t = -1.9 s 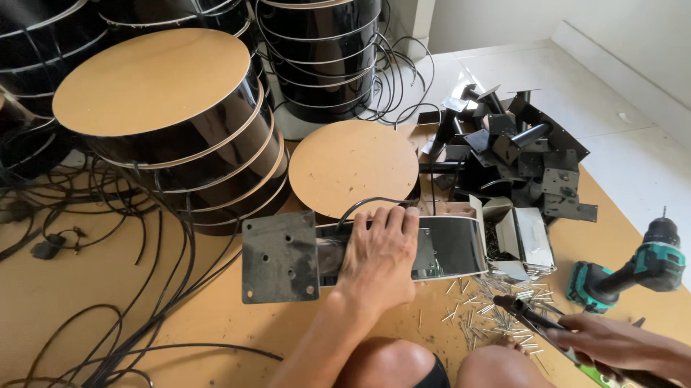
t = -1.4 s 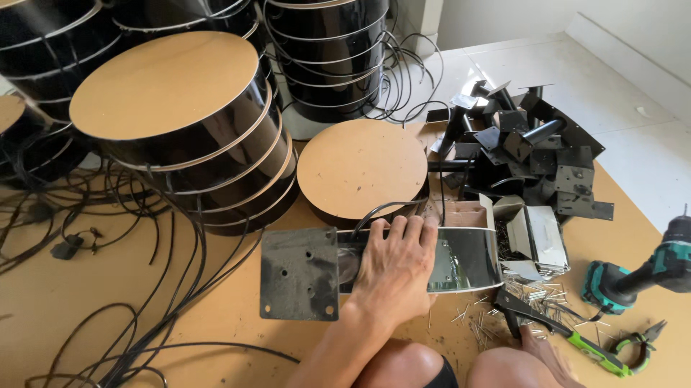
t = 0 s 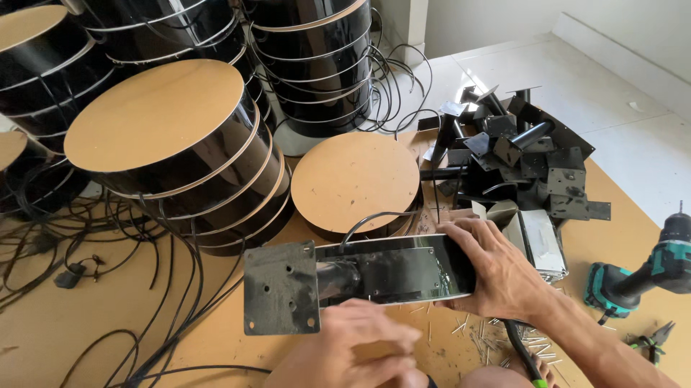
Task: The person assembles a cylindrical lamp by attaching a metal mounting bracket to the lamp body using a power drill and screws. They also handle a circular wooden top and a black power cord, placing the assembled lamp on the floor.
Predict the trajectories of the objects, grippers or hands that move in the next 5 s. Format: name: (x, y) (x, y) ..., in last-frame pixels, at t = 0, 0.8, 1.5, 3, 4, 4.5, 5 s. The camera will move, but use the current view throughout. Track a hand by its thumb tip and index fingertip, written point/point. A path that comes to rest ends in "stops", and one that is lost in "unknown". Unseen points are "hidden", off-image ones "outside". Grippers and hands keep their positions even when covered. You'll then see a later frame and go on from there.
round black lamp with tan face and mounted bracket: (397, 272) (408, 245) (538, 133) (563, 137) hidden hidden (614, 97)
black power cord: (378, 214) (377, 223) (376, 232) (269, 292) (311, 272) (245, 284) (276, 288)
left hand: (409, 359)/(415, 332) (346, 290)/(316, 252) (377, 238)/(375, 202) (256, 318)/(281, 307) (308, 295)/(317, 309) (251, 316)/(258, 346) unknown
right hand: (437, 305)/(442, 221) (484, 187)/(503, 130) (634, 263)/(600, 216) (681, 276)/(633, 223) unknown

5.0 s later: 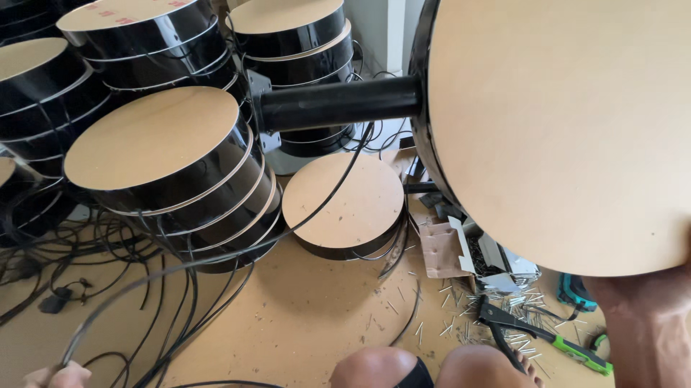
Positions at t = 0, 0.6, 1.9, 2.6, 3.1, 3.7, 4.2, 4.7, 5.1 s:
round black lamp with tan face and mounted bracket: (561, 124) (478, 164) (219, 288) (252, 370) (317, 293) (294, 360) (241, 384) outside outside
black power cord: (280, 305) (330, 305) hidden hidden (350, 288) stops
right hand: outside (557, 261)/(524, 227) (345, 314)/(331, 296) (324, 333)/(329, 333) (376, 289)/(378, 297) (356, 336)/(362, 338) (302, 349)/(311, 360) (320, 371)/outside (305, 364)/(317, 366)

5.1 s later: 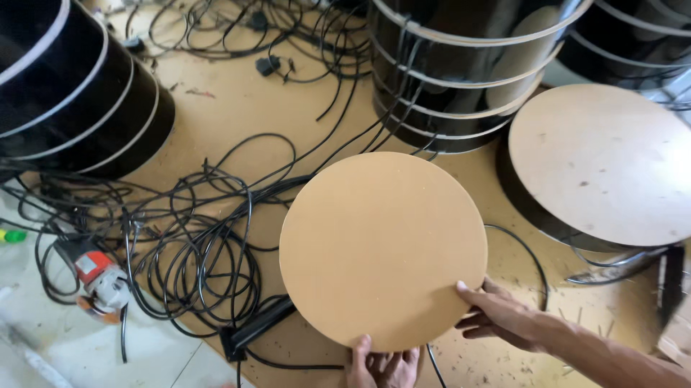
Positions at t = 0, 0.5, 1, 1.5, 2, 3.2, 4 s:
round black lamp with tan face and mounted bracket: (383, 253) (343, 220) (326, 200) (280, 215) (251, 168) (213, 188) (235, 214)
left hand: (364, 338)/(373, 327) (340, 307)/(345, 311) (315, 286)/(315, 285) (287, 307)/(296, 304) (238, 237)/(254, 236) (225, 247)/(237, 247) (256, 281)/(256, 283)
right hand: (458, 284)/(457, 291) (417, 245)/(428, 250) (400, 235)/(403, 228) (367, 254)/(380, 232) (507, 282)/(495, 260) (498, 301)/(477, 275) (522, 294)/(499, 268)

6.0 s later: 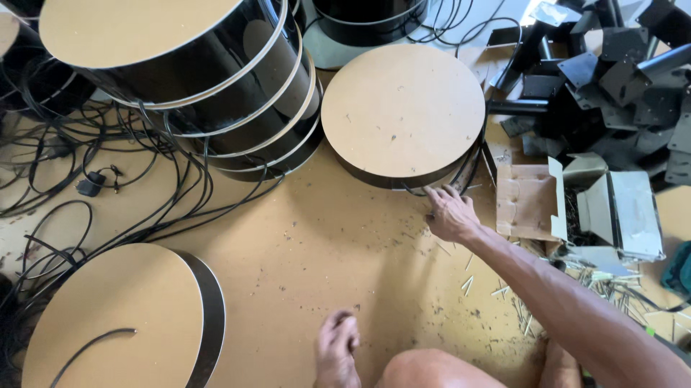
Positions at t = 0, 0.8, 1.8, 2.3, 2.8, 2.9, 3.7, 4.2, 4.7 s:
round black lamp body with red-printed tan face: (403, 115) (413, 170) (426, 198) (371, 177) (337, 178) (336, 179) (337, 180) (345, 189) (356, 186)
small white cardboard box of screws: (599, 213) (599, 213) (599, 213) (599, 213) (599, 213) (606, 222) (596, 243) (606, 244) (606, 244)
left hand: (351, 321)/(352, 316) (387, 218)/(305, 197) unknown
right hand: (426, 218)/(426, 185) (482, 150)/(470, 150) (522, 128)/(529, 87) (471, 145)/(465, 89) (682, 209)/outside (674, 210)/(681, 210) (630, 266)/(664, 226) (596, 169)/(598, 170) (580, 151)/(585, 160)

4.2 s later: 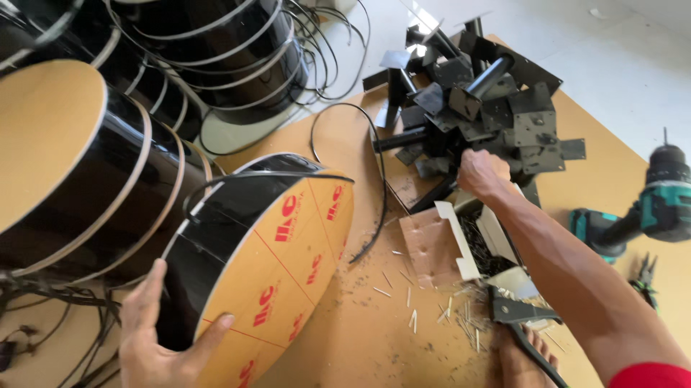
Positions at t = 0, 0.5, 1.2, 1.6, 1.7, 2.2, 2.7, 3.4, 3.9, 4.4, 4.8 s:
round black lamp body with red-printed tan face: (259, 269) (260, 256) (274, 259) (277, 297) (287, 297) (291, 306) (247, 354) (245, 369) (262, 354) (275, 320) (262, 323)
black metal mounting bracket: (434, 194) (433, 194) (417, 102) (352, 294) (305, 371) outside outside outside (278, 323) (298, 210) (443, 155)
left hand: (227, 320)/(155, 262) (239, 323)/(157, 273) (284, 325)/(208, 283) (296, 327)/(227, 293) (306, 327)/(242, 291) (309, 331)/(255, 289) (322, 368)/(209, 327) (315, 381)/(206, 321) (341, 364)/(229, 312) (344, 343)/(243, 298) (252, 337)/(192, 266)
right hand: (467, 176)/(470, 175) (453, 164)/(460, 169) (488, 72)/(490, 37) (497, 231)/(478, 213) (449, 304)/(418, 306) (366, 373)/(340, 355) (335, 339)/(281, 300) (309, 338)/(245, 319) (306, 282)/(457, 158) (292, 253)/(321, 219) (428, 208)/(417, 199)

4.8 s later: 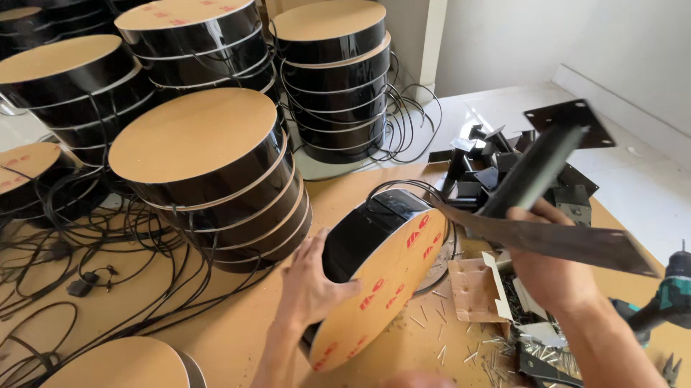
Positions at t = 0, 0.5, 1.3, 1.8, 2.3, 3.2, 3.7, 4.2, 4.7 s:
round black lamp body with red-printed tan face: (373, 275) (392, 274) (423, 296) stops
black metal mounting bracket: (534, 178) (583, 216) (548, 251) (690, 338) (664, 339) (627, 338) (607, 329) (640, 341) (615, 333)
left hand: (361, 284)/(327, 229) (365, 295)/(332, 223) (521, 282)/(493, 220) (616, 277)/(594, 195) (628, 247)/(610, 225) (598, 293)/(590, 266) (588, 286)/(576, 288) (604, 288)/(620, 296) (576, 289)/(574, 285)
right hand: (511, 216)/(504, 211) (554, 248)/(546, 240) (512, 285)/(475, 281) outside/(626, 228) outside (634, 307)/(607, 283) (625, 307)/(591, 279) (622, 314)/(602, 283) (620, 316)/(602, 285)

